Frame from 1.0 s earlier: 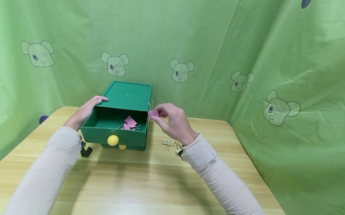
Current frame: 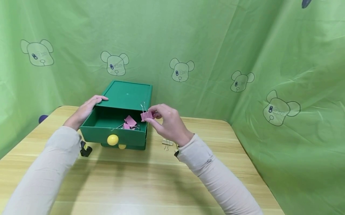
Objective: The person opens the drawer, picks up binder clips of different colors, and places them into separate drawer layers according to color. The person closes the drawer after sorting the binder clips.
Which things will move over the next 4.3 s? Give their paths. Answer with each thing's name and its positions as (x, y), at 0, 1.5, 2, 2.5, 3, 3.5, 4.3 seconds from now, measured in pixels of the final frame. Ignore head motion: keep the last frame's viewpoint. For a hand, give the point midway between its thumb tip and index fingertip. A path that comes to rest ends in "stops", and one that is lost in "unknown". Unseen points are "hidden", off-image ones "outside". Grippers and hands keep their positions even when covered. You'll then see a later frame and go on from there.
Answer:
large pink binder clip: (146, 116) (142, 119) (141, 120) stops
right hand: (156, 116) (153, 120) (151, 121) (150, 121) (149, 120) (150, 121) (157, 119)

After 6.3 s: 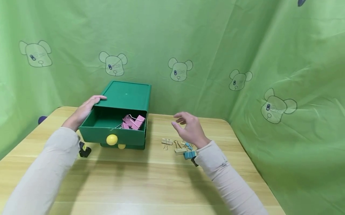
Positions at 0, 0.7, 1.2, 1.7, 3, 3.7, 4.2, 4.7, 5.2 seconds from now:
green top drawer with yellow knob: (113, 133) (113, 133) (113, 133) (113, 133) (118, 121) (119, 117) stops
left hand: (112, 98) (95, 101) (97, 114) (99, 119) (105, 114) stops
right hand: (181, 120) (170, 120) (159, 120) (155, 121) (153, 116) stops

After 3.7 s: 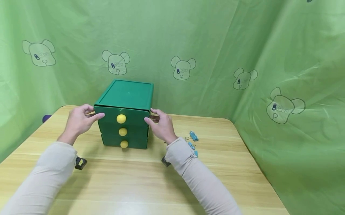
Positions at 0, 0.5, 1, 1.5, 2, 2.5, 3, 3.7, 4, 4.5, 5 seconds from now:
green middle drawer with yellow knob: (124, 131) (124, 131) (124, 131) (124, 131) (124, 131) (124, 131) (124, 131) (124, 131) (123, 133) (120, 139) (117, 146)
left hand: (109, 113) (109, 112) (110, 112) (110, 112) (110, 112) (110, 105) (118, 106) stops
right hand: (156, 114) (156, 114) (156, 114) (157, 113) (156, 113) (158, 117) (136, 135) (129, 137) (129, 140) (127, 147) (124, 155)

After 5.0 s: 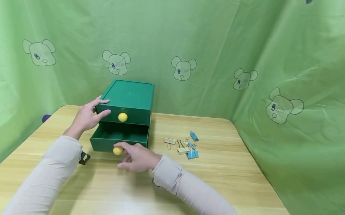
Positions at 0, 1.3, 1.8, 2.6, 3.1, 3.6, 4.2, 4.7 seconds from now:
right hand: (125, 155) (126, 158) (136, 155) (166, 145) (183, 144) (193, 146) (197, 148) (197, 149)

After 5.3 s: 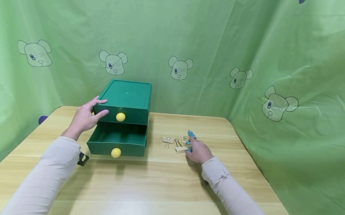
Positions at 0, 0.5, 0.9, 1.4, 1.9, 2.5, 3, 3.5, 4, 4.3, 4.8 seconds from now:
large blue binder clip: (190, 150) (190, 149) (189, 147) (187, 145) (184, 142) (181, 140) (178, 138) (174, 137) (172, 136) (169, 135) (164, 134)
right hand: (195, 145) (195, 143) (194, 142) (192, 141) (190, 137) (186, 134) (183, 132) (180, 131) (176, 130) (173, 130) (169, 128)

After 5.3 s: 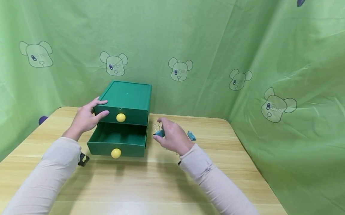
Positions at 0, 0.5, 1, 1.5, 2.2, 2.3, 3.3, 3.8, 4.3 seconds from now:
large blue binder clip: (160, 134) (155, 134) (150, 134) (147, 135) (140, 136) (139, 136) (136, 142) stops
right hand: (164, 129) (160, 128) (156, 129) (153, 130) (146, 131) (145, 131) (145, 131) (151, 130) (160, 129)

